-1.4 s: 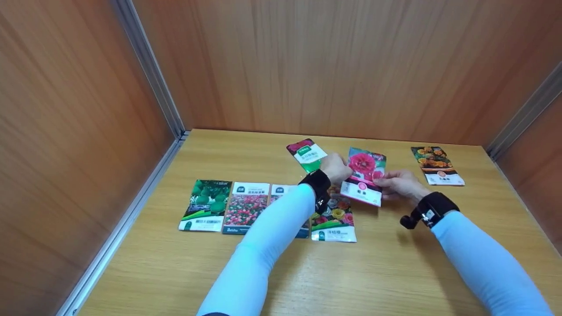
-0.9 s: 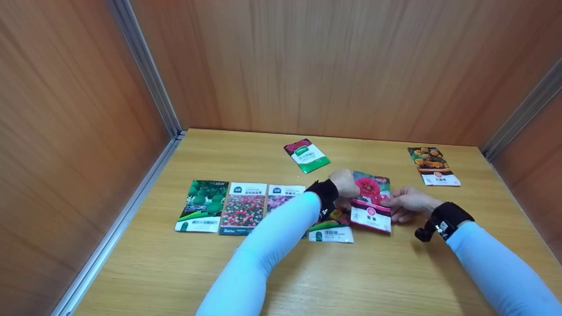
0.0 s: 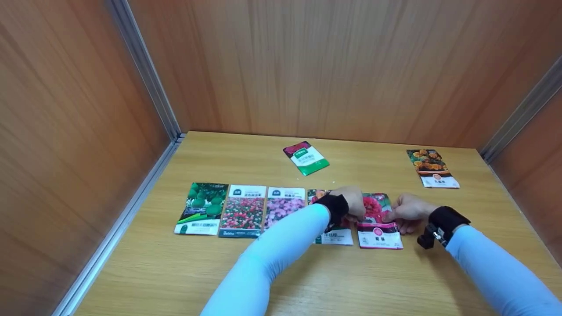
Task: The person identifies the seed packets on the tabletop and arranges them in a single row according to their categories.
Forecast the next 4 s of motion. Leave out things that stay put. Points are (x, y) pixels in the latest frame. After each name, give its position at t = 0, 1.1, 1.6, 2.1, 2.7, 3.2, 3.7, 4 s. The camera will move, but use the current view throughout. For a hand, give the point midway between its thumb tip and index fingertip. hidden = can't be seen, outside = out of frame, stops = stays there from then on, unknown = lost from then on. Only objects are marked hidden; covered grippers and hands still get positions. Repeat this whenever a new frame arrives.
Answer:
orange marigold seed packet: (433, 169) (433, 169) (428, 171) (425, 183) (422, 201) (422, 219) (420, 225) (422, 225)
left hand: (356, 219) (339, 209) (322, 191) (310, 181) (301, 181) (300, 183) (299, 184) (299, 173)
right hand: (383, 221) (405, 182) (411, 188) (412, 186) (405, 205) (403, 219) (400, 225) (376, 199)

